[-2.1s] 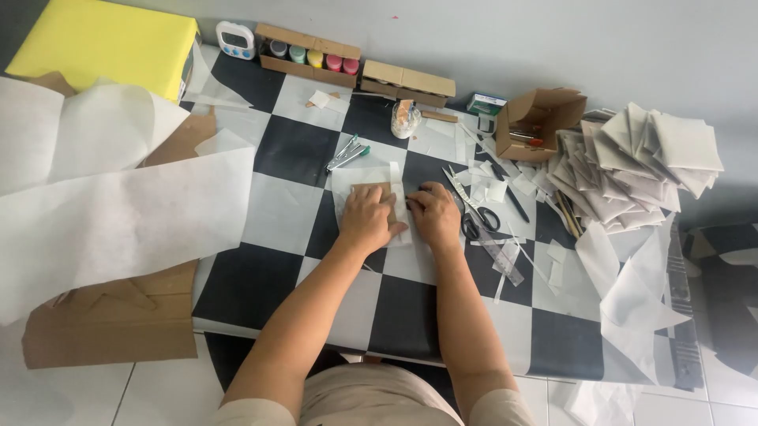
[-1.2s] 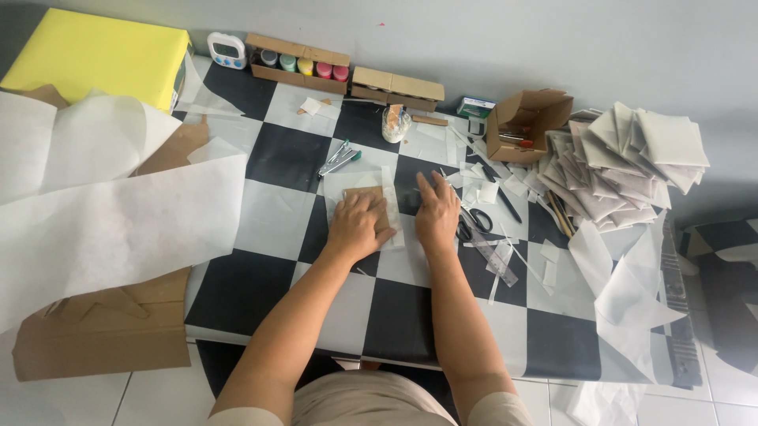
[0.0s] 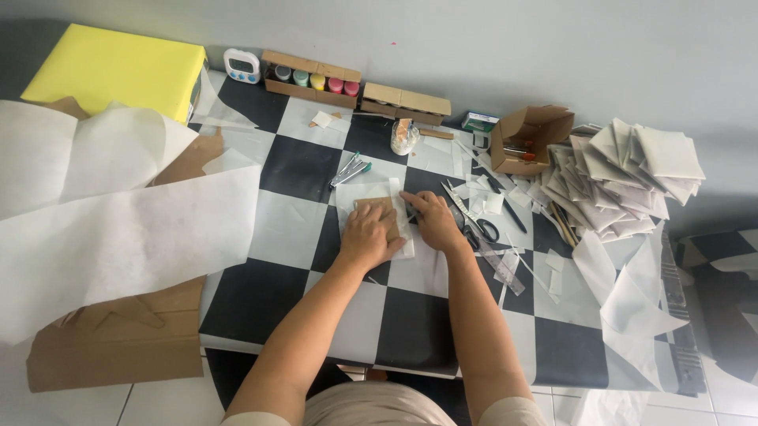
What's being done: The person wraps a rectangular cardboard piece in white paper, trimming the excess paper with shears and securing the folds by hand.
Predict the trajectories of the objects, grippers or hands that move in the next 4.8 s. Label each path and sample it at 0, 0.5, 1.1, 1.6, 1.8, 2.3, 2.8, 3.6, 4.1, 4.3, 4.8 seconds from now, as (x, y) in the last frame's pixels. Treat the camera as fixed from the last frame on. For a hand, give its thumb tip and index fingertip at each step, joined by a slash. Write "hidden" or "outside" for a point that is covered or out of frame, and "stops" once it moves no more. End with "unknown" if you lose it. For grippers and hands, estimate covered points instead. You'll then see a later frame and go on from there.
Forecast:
left hand: (400, 241)/(394, 215) (401, 241)/(395, 214) (405, 239)/(397, 215) (411, 242)/(396, 216) (409, 250)/(397, 216) (404, 252)/(396, 217) (405, 253)/(396, 217) (359, 208)/(355, 205) (342, 224)/(337, 223) (357, 222)/(356, 225) (360, 228)/(362, 223)
right hand: (421, 217)/(403, 197) (421, 216)/(396, 202) (424, 208)/(427, 195) (401, 225)/(417, 205) (396, 227)/(422, 198) (397, 234)/(426, 192) (394, 236)/(415, 193) (397, 229)/(397, 201) stops

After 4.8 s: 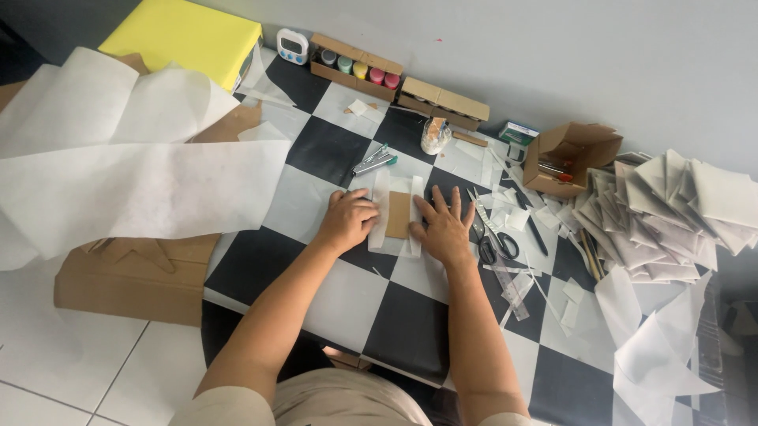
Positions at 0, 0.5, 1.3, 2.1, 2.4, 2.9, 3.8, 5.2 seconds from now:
left hand: (375, 218)/(378, 215) (379, 225)/(385, 203) (384, 239)/(385, 196) (386, 244)/(384, 193) (386, 245)/(386, 191) (387, 245)/(382, 181) (383, 245)/(377, 176) (377, 246)/(378, 178)
right hand: (413, 227)/(416, 200) (412, 227)/(417, 199) (412, 227)/(416, 201) (409, 230)/(418, 197) (412, 222)/(430, 190) (387, 250)/(394, 250) (388, 238)/(392, 237) (379, 264)/(386, 259)

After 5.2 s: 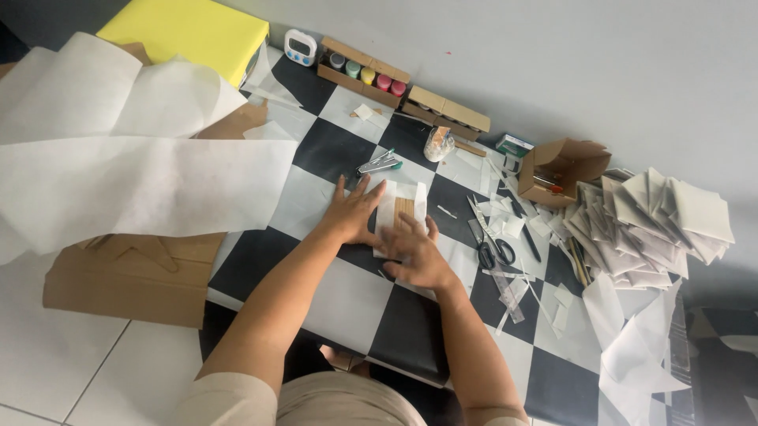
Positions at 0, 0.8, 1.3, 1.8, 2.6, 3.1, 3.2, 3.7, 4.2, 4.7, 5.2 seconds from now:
cardboard piece in white paper wrap: (402, 218) (422, 210) (420, 205) (423, 201) (413, 226) (409, 239) (411, 240) (413, 237) (417, 228) (407, 188) (411, 174)
left hand: (383, 248)/(385, 183) (407, 212)/(401, 202) (409, 210)/(402, 206) (407, 224)/(400, 226) (398, 205)/(395, 211) (398, 206)/(393, 217) (401, 208)/(395, 221) (403, 210)/(395, 224) (413, 221)/(402, 230) (407, 206)/(402, 201) (416, 193)/(413, 179)
right hand: (385, 266)/(392, 261) (431, 220)/(435, 210) (429, 228)/(435, 226) (429, 227)/(435, 222) (430, 221)/(430, 221) (432, 219)/(431, 223) (424, 219)/(424, 224) (446, 211)/(434, 220) (436, 216)/(435, 219) (498, 217)/(501, 211) (491, 256)/(504, 240)

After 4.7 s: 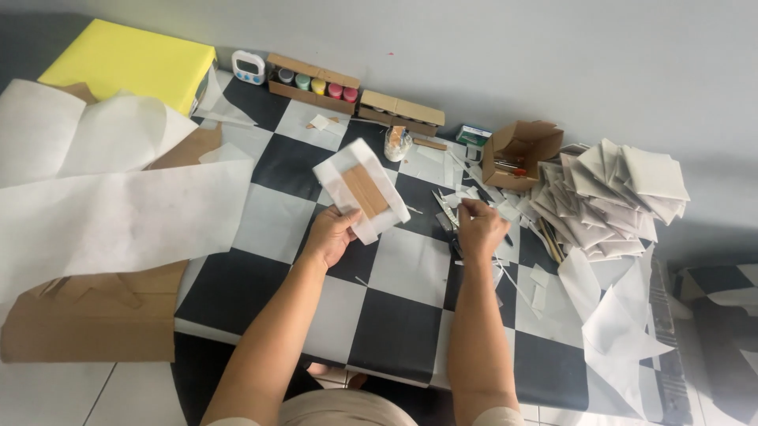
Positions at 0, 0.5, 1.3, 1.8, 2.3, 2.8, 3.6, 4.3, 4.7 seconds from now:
cardboard piece in white paper wrap: (364, 191) (367, 177) (368, 180) (351, 173) (361, 170) (360, 164) stops
black-handled scissors: (456, 227) (452, 229) (448, 206) (443, 191) (435, 192) (435, 192) (435, 196) stops
left hand: (365, 208)/(361, 204) (374, 194)/(370, 181) (375, 195)/(369, 182) (362, 189)/(354, 178) (372, 183)/(363, 174) (373, 177)/(366, 169) stops
right hand: (461, 206)/(463, 200) (458, 246)/(470, 229) (463, 224)/(461, 206) (445, 215)/(458, 181) (439, 213)/(447, 183) (443, 212)/(449, 186) (444, 212)/(443, 190) stops

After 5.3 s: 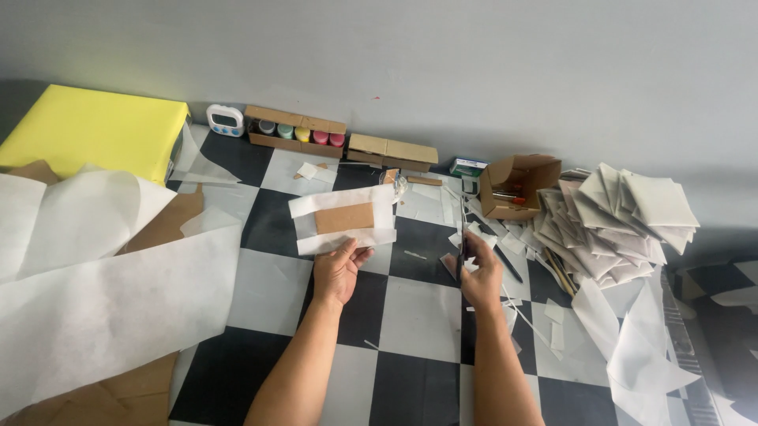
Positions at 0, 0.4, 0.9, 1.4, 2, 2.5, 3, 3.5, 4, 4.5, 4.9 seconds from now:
cardboard piece in white paper wrap: (345, 219) (354, 227) (371, 242) (371, 237) (379, 242) (379, 240) (370, 235) (339, 218) (341, 215) (353, 217) (351, 218)
black-handled scissors: (463, 243) (404, 255) (412, 258) (410, 254) (417, 254) (415, 253) (423, 253) (415, 263) (415, 270) stops
left hand: (356, 234)/(354, 230) (369, 239)/(370, 237) (384, 253)/(379, 239) (386, 253)/(386, 238) (393, 260)/(384, 239) (394, 261)/(388, 242) (382, 252)/(382, 242) (345, 236)/(349, 229) (348, 232)/(352, 228) (360, 238)/(354, 231) (356, 239)/(346, 234)
right hand: (444, 258)/(465, 235) (390, 285)/(407, 258) (397, 275)/(420, 257) (402, 272)/(418, 255) (404, 271)/(421, 254) (408, 269)/(422, 254) (403, 275)/(424, 254) (408, 289)/(423, 258) (417, 286)/(422, 263) (421, 287)/(416, 264) (426, 287)/(417, 266)

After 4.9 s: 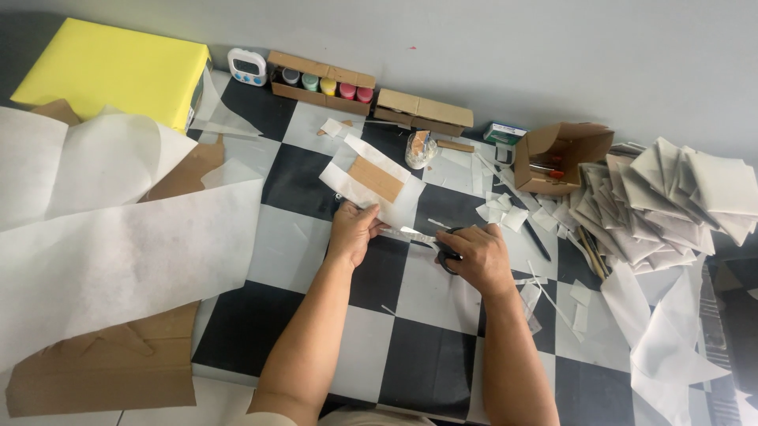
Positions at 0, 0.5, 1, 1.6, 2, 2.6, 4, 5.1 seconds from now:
cardboard piece in white paper wrap: (374, 180) (372, 180) (355, 173) (356, 179) (356, 186) (355, 188) (427, 209) (436, 209)
black-handled scissors: (434, 243) (433, 243) (428, 237) (421, 232) (414, 233) (413, 231) (501, 206) (494, 223)
left hand: (379, 203)/(368, 197) (379, 201)/(370, 197) (362, 194)/(374, 190) (376, 201)/(380, 205) (385, 203)/(390, 196) (384, 204)/(389, 192) (408, 227)/(408, 218) (444, 232)/(433, 235)
right hand: (447, 257)/(440, 235) (447, 258)/(440, 239) (431, 256)/(435, 231) (422, 253)/(430, 228) (413, 256)/(423, 231) (405, 254)/(421, 233) (479, 223)/(485, 205) (463, 219)/(481, 220)

